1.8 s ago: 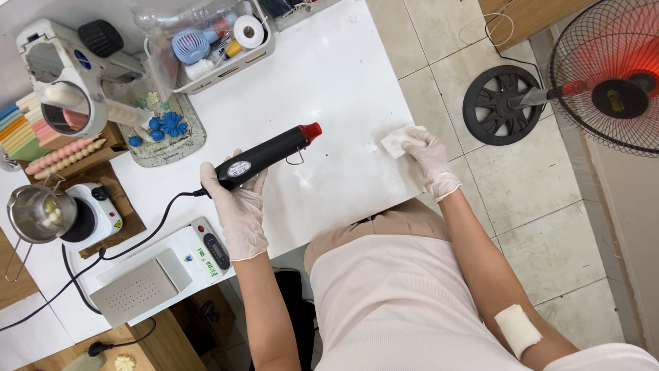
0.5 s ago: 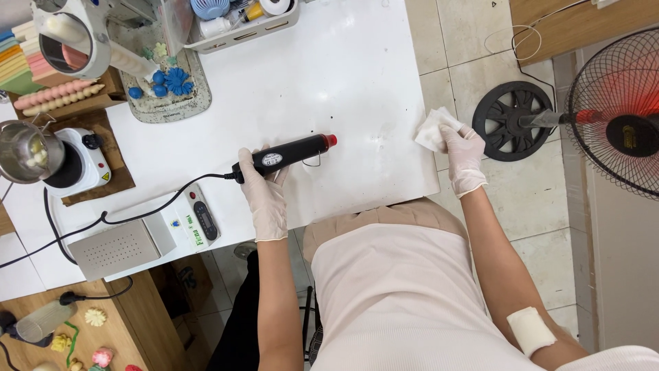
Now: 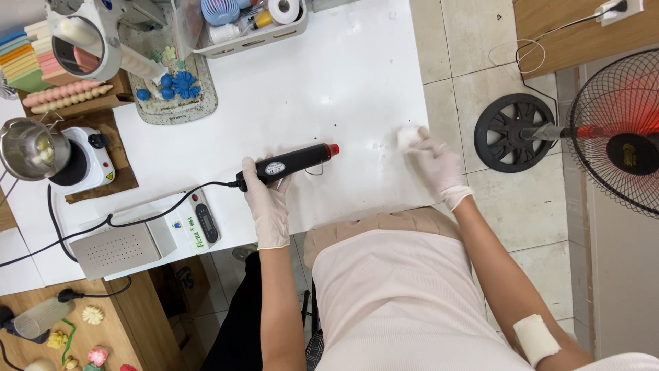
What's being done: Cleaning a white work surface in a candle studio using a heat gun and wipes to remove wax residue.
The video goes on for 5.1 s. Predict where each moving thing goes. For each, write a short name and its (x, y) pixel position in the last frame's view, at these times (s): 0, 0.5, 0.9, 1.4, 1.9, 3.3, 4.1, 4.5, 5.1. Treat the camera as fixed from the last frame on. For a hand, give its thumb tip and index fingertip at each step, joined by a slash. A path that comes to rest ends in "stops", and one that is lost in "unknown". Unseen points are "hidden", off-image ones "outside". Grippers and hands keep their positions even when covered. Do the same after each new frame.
white wipe: (410, 139) (389, 155) (406, 126) (407, 132) (406, 141) (405, 141) (401, 141) (409, 136) (406, 134)
right hand: (419, 151)/(413, 144) (405, 168)/(386, 153) (410, 128)/(406, 122) (411, 129)/(406, 126) (408, 139)/(406, 142) (411, 142)/(417, 139) (407, 144)/(407, 124) (413, 138)/(419, 124) (413, 134)/(407, 123)

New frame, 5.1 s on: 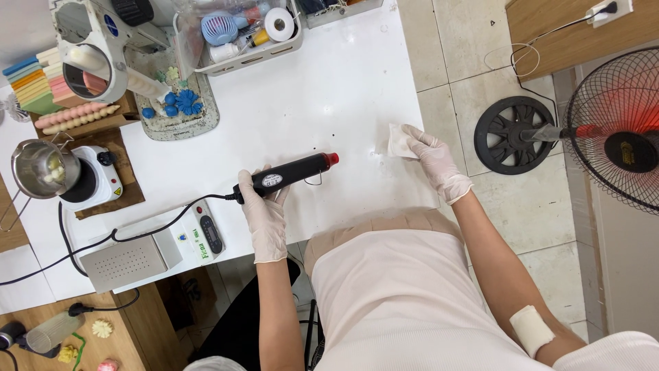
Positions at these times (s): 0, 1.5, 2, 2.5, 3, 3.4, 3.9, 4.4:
black heat gun with red nozzle: (286, 174) (293, 183) (289, 188) (279, 190) (266, 202) (270, 203) (276, 201) (280, 200)
white wipe: (403, 141) (413, 126) (381, 118) (376, 182) (349, 149) (370, 89) (376, 159) (406, 192)
left hand: (242, 172)/(258, 174) (252, 181)/(266, 179) (248, 188)/(262, 187) (236, 193)/(253, 189) (219, 213)/(239, 205) (223, 212)/(244, 205) (228, 211)/(249, 205) (227, 209)/(249, 203)
right hand: (409, 141)/(404, 131) (413, 135)/(411, 130) (391, 138)/(377, 119) (395, 187)/(371, 178) (363, 157)/(345, 145) (387, 109)/(365, 97) (397, 168)/(372, 159) (415, 195)/(395, 182)

